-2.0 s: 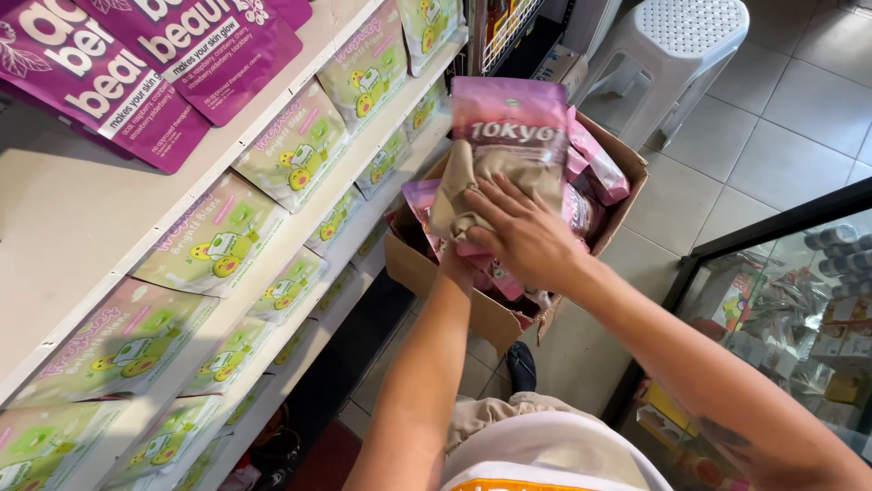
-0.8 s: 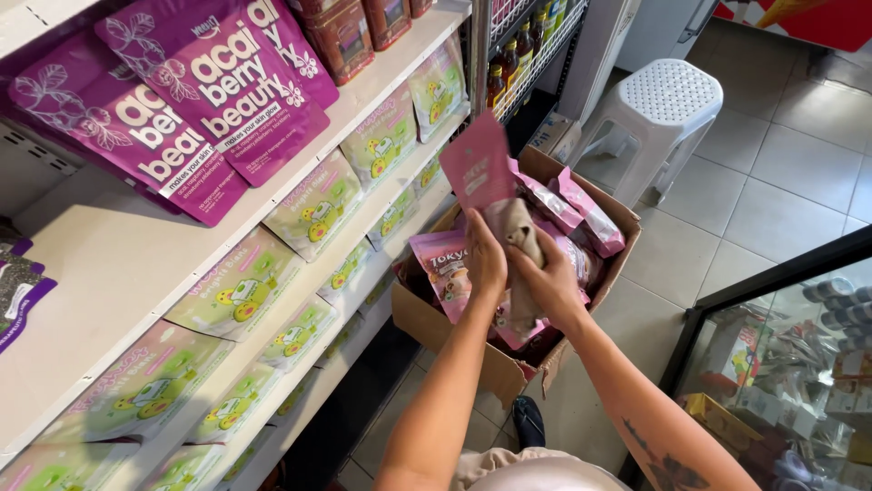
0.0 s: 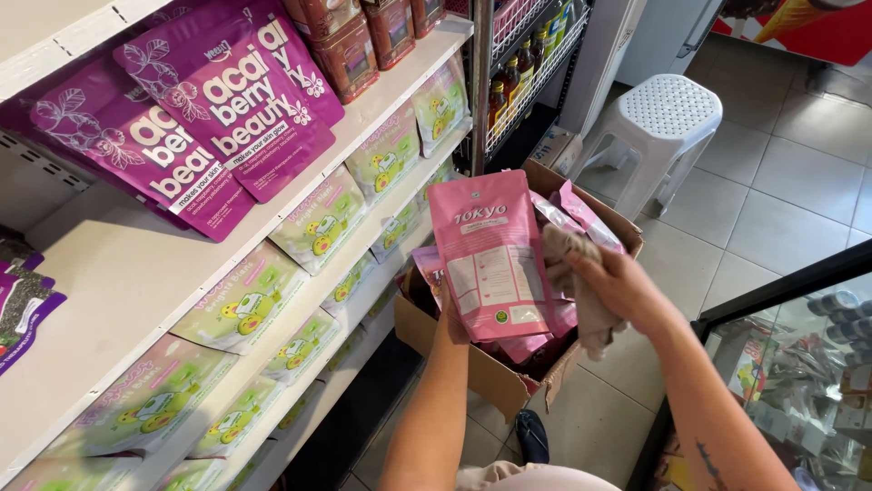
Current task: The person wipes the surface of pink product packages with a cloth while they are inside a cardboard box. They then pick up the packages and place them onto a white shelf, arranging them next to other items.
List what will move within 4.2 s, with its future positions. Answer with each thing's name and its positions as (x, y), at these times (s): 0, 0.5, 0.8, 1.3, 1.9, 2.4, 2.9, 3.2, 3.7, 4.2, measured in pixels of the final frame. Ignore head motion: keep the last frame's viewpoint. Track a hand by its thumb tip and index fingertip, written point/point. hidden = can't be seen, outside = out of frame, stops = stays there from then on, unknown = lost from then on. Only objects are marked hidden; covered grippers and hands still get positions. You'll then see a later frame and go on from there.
beige cloth: (579, 280) (510, 252) (520, 209) (511, 237) (518, 261) (502, 295) (595, 281) (574, 249) (535, 191) (521, 253)
pink Tokyo coffee pouch: (490, 255) (525, 228) (539, 271) (484, 248) (529, 241) (517, 250) (503, 244) (510, 250) (527, 262) (498, 248)
left hand: (451, 257)/(475, 250) (469, 238)/(502, 232) (484, 248)/(511, 242) (454, 246)/(482, 238) (456, 239)/(490, 232) (452, 234)/(492, 228) (452, 235)/(488, 233) (469, 245)/(500, 243) (483, 247)/(516, 243) (469, 247)/(501, 238)
right hand: (575, 258)/(569, 255) (483, 311)/(477, 268) (492, 226)/(490, 201) (503, 273)/(514, 237) (500, 305)/(480, 270) (519, 344)/(483, 325) (632, 314)/(611, 294) (577, 271)/(578, 236) (511, 210)/(520, 182) (515, 286)/(527, 253)

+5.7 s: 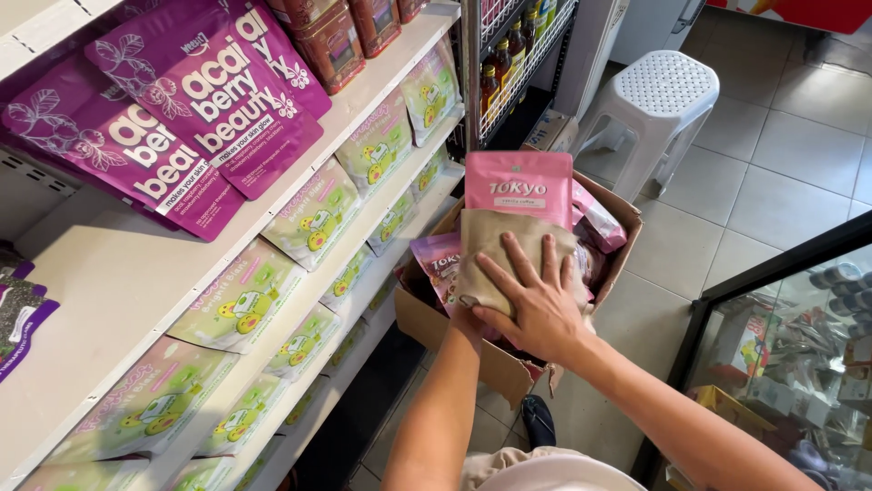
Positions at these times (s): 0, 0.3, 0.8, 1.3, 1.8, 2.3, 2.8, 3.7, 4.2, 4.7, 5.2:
beige cloth: (511, 252) (518, 187) (507, 242) (557, 280) (577, 280) (513, 228) (552, 165) (572, 262) (525, 197) (605, 219) (565, 304)
pink Tokyo coffee pouch: (518, 225) (539, 262) (480, 228) (517, 209) (505, 229) (520, 224) (539, 231) (496, 223) (539, 225) (532, 215) (528, 209)
left hand: (467, 228)/(498, 219) (484, 233)/(516, 225) (456, 227)/(493, 219) (471, 203)/(475, 200) (480, 240)/(507, 239) (486, 247)/(502, 248) (502, 244)/(509, 247) (462, 233)/(501, 233) (501, 242)/(516, 236) (495, 238)/(509, 237) (495, 224)/(497, 223)
right hand: (486, 305)/(487, 251) (489, 218)/(496, 180) (503, 250)/(511, 231) (542, 256)/(535, 248) (572, 255)/(567, 254) (486, 272)/(494, 233) (537, 167)/(546, 149) (589, 293)/(586, 263) (508, 228)/(512, 198) (606, 176)/(579, 187) (574, 250)/(555, 244)

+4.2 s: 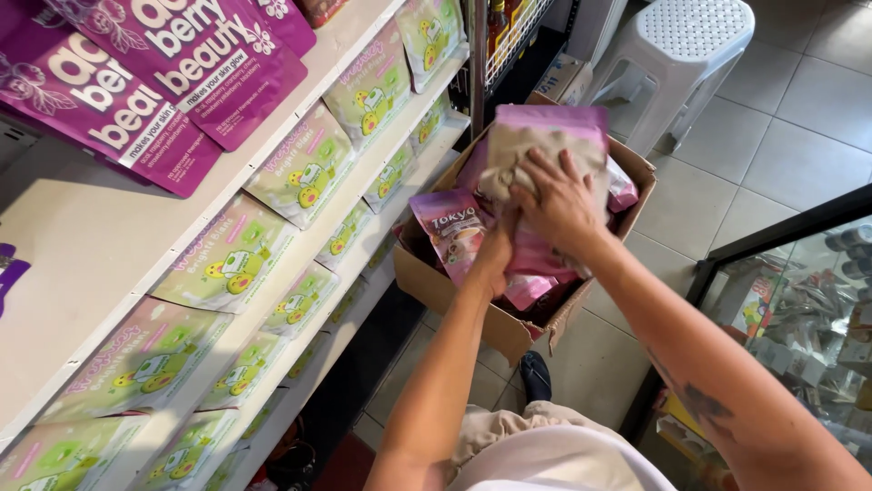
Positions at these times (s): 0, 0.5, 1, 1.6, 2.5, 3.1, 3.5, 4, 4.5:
beige cloth: (534, 157) (619, 183) (571, 274) (511, 196) (537, 228) (524, 199) (538, 142) (530, 254) (570, 250)
pink Tokyo coffee pouch: (548, 188) (541, 177) (536, 170) (527, 170) (496, 172) (537, 165) (533, 204) (492, 180) (542, 161)
left hand: (505, 205)/(521, 199) (499, 201)/(514, 200) (500, 186)/(502, 185) (517, 188)/(536, 179) (455, 190)/(503, 175) (483, 203)/(532, 196) (479, 212)/(523, 203) (469, 187)/(484, 177) (504, 171)/(480, 158)
right hand: (514, 191)/(520, 158) (625, 134)/(593, 146) (584, 216)/(563, 209) (479, 238)/(493, 194) (560, 272)/(559, 222) (500, 235)/(503, 190) (534, 136)/(545, 116) (532, 221)/(517, 224) (576, 212)/(559, 202)

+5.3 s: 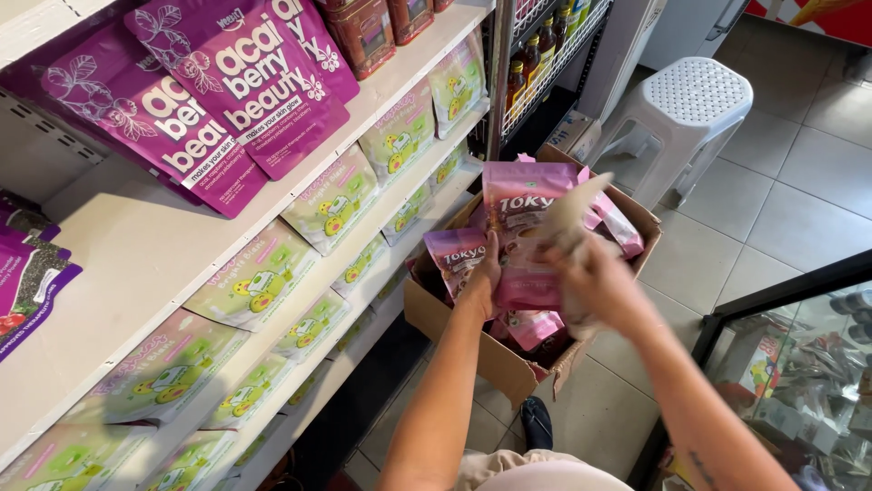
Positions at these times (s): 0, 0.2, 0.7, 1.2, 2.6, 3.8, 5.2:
beige cloth: (572, 232) (527, 243) (562, 180) (574, 215) (545, 232) outside outside
pink Tokyo coffee pouch: (529, 235) (538, 229) (545, 258) (531, 240) (465, 177) outside outside
left hand: (492, 232)/(519, 246) (503, 245)/(519, 250) (508, 254)/(523, 253) (501, 243)/(508, 239) (501, 253)/(465, 188) outside outside
right hand: (567, 254)/(573, 234) (508, 278)/(512, 237) (559, 189)/(563, 186) (573, 222)/(566, 212) (533, 232)/(522, 218) outside outside

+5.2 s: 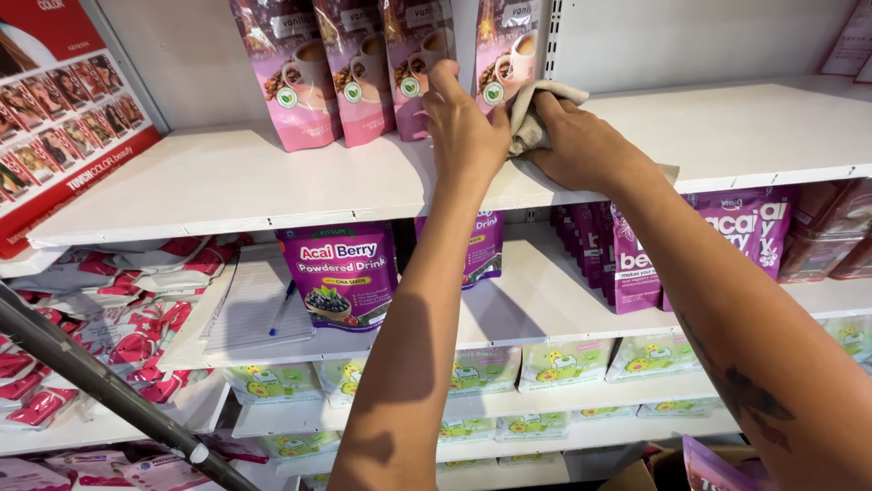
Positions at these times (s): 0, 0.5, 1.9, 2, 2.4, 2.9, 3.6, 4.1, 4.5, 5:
beige cloth: (534, 116) (505, 86) (565, 123) (583, 132) (860, 243) outside outside outside outside outside
pink Tokyo coffee pouch: (508, 48) (492, 29) (492, 49) (492, 66) (492, 66) hidden hidden hidden hidden hidden
pink Tokyo coffee pouch: (714, 468) (714, 468) (714, 468) (714, 468) (714, 468) (714, 468) outside outside outside outside
left hand: (508, 106)/(449, 66) (484, 125)/(454, 80) (524, 144)/(512, 143) (539, 161)/(530, 158) (756, 235)/(750, 186) (830, 488)/(820, 440) outside/(667, 484) outside outside outside
right hand: (529, 152)/(541, 109) (500, 137)/(511, 52) (550, 159)/(571, 154) (577, 170)/(597, 164) (847, 289)/(863, 232) outside outside outside outside outside

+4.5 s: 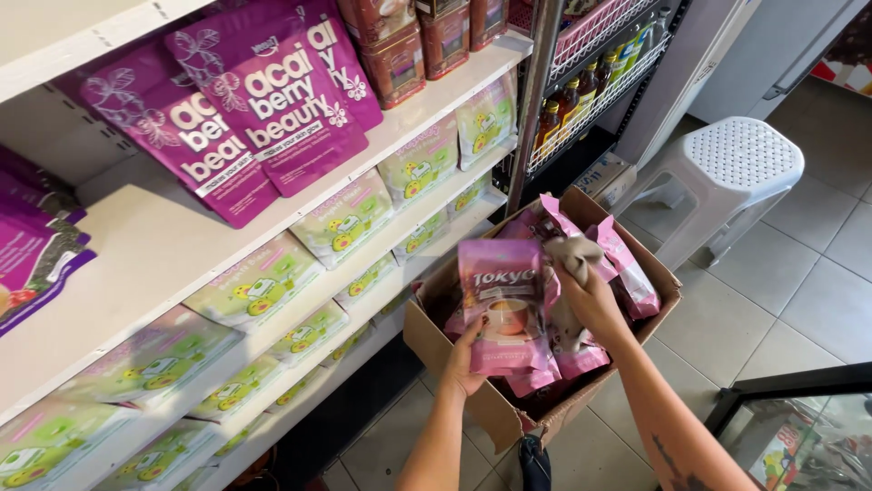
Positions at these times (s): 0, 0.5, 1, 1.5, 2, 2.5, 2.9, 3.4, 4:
beige cloth: (570, 270) (532, 261) (522, 355) (607, 289) (541, 235) (635, 258) (552, 246) (495, 337) (598, 281)
pink Tokyo coffee pouch: (501, 307) (529, 300) (522, 283) (547, 299) (557, 313) (549, 318) (554, 315) (514, 265) (527, 272)
left hand: (479, 321)/(487, 315) (480, 301)/(520, 309) (475, 293)/(521, 295) (498, 304)/(535, 308) (510, 306)/(542, 310) (500, 311)/(535, 310) (511, 294)/(543, 303) (479, 282)/(516, 289) (486, 274)/(524, 276)
right hand: (559, 273)/(559, 257) (489, 297)/(507, 259) (564, 403)/(526, 353) (590, 315)/(588, 306) (527, 244)/(529, 231) (666, 213)/(615, 227) (524, 267)/(540, 228) (513, 385)/(506, 333) (587, 326)/(594, 294)

